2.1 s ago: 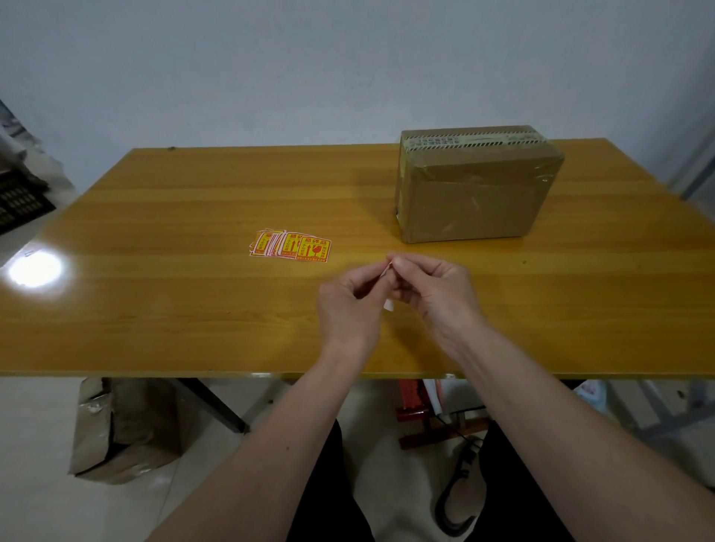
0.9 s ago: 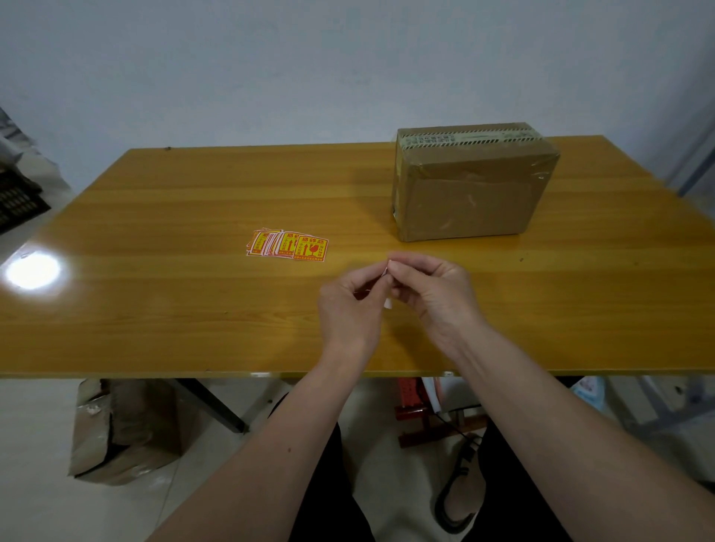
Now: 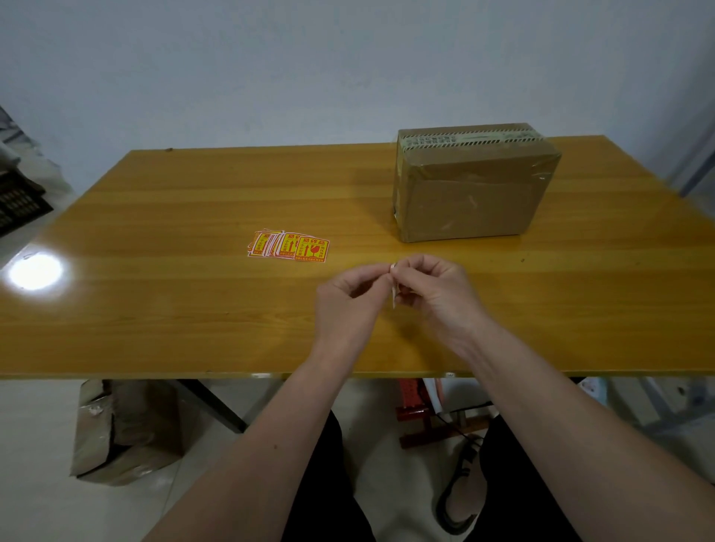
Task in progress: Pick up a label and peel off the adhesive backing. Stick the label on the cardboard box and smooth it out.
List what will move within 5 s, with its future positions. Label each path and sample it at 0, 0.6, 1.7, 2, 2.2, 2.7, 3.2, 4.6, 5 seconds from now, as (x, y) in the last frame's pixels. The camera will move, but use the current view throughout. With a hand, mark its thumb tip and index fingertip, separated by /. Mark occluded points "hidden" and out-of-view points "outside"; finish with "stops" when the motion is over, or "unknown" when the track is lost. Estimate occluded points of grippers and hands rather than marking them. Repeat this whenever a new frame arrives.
yellow and red fragile label: (393, 284) (392, 280) (386, 271) (382, 271) (378, 270) (369, 267) (368, 265) (452, 256) (471, 237)
white label backing paper: (394, 287) (393, 279) (398, 270) (401, 270) (401, 269) (403, 265) (435, 261) hidden (480, 279)
left hand: (391, 277)/(395, 266) (388, 275)/(395, 276) (372, 268)/(376, 271) (366, 267)/(369, 271) (361, 268)/(361, 272) (348, 269)/(344, 274) (346, 265)/(343, 270) (438, 265)/(433, 271) (421, 253)/(422, 261)
right hand: (388, 272)/(394, 280) (391, 282)/(393, 286) (404, 269)/(401, 277) (411, 270)/(412, 275) (413, 268)/(413, 274) (423, 265)/(423, 271) (448, 255)/(444, 262) (472, 272)/(474, 280) (487, 245)/(491, 253)

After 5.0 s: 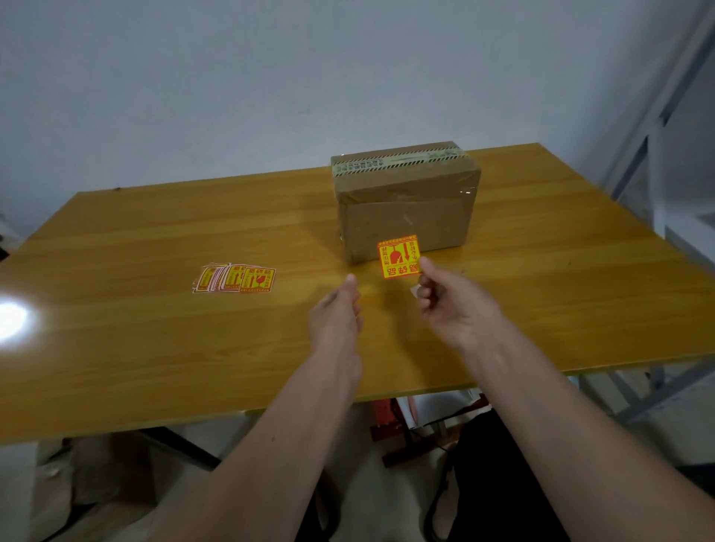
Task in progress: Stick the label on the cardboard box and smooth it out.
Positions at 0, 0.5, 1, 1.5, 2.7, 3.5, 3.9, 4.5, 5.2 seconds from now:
yellow and red fragile label: (399, 256) (404, 278) (407, 267) (405, 256) (425, 216) (424, 213) (422, 214) (415, 214) (408, 221)
left hand: (353, 276)/(358, 282) (390, 255)/(381, 229) (406, 265)/(404, 260) (394, 260)/(391, 262) (401, 231)/(334, 214) (416, 217)/(330, 221) (416, 219)/(328, 220) (409, 223)/(318, 206) (401, 208)/(315, 221)
right hand: (415, 263)/(420, 270) (417, 265)/(415, 272) (420, 270)/(418, 270) (423, 253)/(418, 259) (440, 218)/(439, 221) (430, 215)/(438, 218) (429, 215)/(459, 215) (414, 221)/(464, 191) (412, 208)/(449, 217)

